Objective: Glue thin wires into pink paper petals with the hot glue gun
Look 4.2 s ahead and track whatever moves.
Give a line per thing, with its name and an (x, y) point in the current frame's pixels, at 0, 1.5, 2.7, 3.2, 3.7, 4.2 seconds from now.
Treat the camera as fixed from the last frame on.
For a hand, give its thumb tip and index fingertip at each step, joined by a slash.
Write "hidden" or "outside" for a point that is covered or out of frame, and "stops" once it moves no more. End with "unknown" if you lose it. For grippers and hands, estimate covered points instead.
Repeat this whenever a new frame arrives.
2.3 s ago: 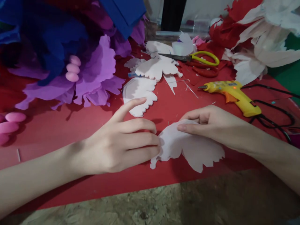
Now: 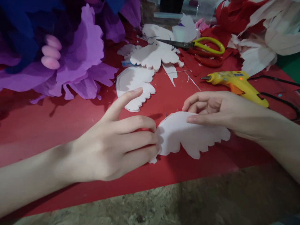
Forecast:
left hand: (150, 148)/(150, 151) (149, 152)/(146, 146) (136, 146)/(147, 147) (137, 148)/(152, 157) (142, 156)/(167, 149) (146, 160)/(167, 149)

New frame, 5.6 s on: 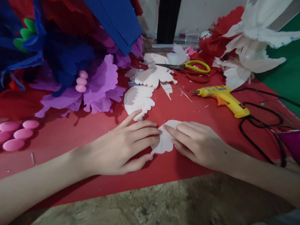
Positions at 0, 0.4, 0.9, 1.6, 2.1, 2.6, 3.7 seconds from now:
pale pink wing-shaped paper petal: (169, 136) (170, 135) (169, 135) (173, 137) (170, 128) (167, 139) (174, 141)
left hand: (152, 154)/(158, 146) (151, 153)/(157, 145) (151, 153)/(156, 147) (151, 149)/(159, 142) (170, 129)/(160, 143) (177, 129)/(171, 147) (177, 133)/(151, 148)
right hand: (174, 140)/(163, 129) (177, 149)/(162, 144) (178, 148)/(163, 143) (173, 124)/(172, 121) (176, 117)/(177, 114) (172, 122)/(174, 124) (173, 120)/(175, 123)

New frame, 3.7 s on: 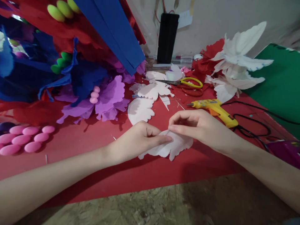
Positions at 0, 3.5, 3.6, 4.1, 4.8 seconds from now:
left hand: (173, 139)/(151, 151) (167, 152)/(168, 134) stops
right hand: (169, 127)/(171, 131) (170, 47)/(171, 44) (163, 58)/(166, 56) (159, 68)/(160, 64) (159, 61)/(160, 56)

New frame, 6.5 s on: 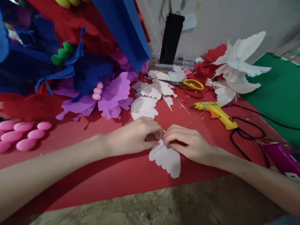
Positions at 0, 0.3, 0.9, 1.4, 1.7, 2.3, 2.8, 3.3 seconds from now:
thin white wire: (185, 129) (182, 130) (181, 131) (173, 137) (172, 136) (170, 134) stops
left hand: (156, 140)/(160, 143) (155, 146)/(160, 139) (157, 154)/(160, 139) stops
right hand: (168, 143)/(167, 148) (167, 144)/(168, 151) (168, 146)/(169, 154) (175, 137)/(175, 137) (175, 132)/(174, 136) (173, 130)/(171, 133) stops

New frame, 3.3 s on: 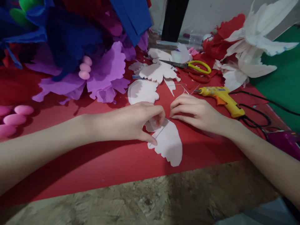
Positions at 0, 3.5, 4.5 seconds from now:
scissors with yellow and red handles: (188, 66) hidden (199, 114)
thin white wire: (170, 119) (197, 57) (185, 62)
left hand: (154, 143)/(159, 128) (164, 94)/(163, 103) (156, 95)/(148, 109)

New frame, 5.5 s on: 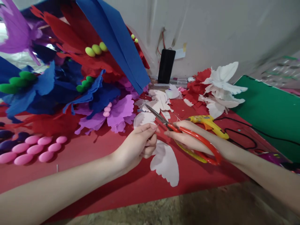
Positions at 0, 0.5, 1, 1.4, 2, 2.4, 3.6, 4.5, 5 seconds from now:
pale pink wing-shaped paper petal: (165, 162) (165, 162) (165, 162) (165, 162) (166, 163) (162, 149) (164, 161) (173, 157) (174, 164)
scissors with yellow and red handles: (178, 133) (184, 98) (175, 103) stops
thin white wire: (157, 126) (160, 129) (158, 131) (160, 132) (176, 136) (185, 149) (164, 157) (167, 156) (167, 156)
left hand: (154, 127)/(149, 139) (157, 131)/(157, 138) (156, 135)/(160, 130) (159, 133)/(158, 122) (162, 147)/(167, 151) (178, 181)/(174, 181) (161, 142)/(166, 150) (149, 142)/(146, 147) (162, 147)/(161, 151)
right hand: (164, 134)/(179, 139) (185, 104)/(181, 99) (186, 102)/(175, 98) (164, 130)/(163, 133) (182, 125)/(185, 127) (183, 137)/(179, 132) (185, 162)/(171, 162) (193, 153)/(180, 158) (172, 151)/(164, 149)

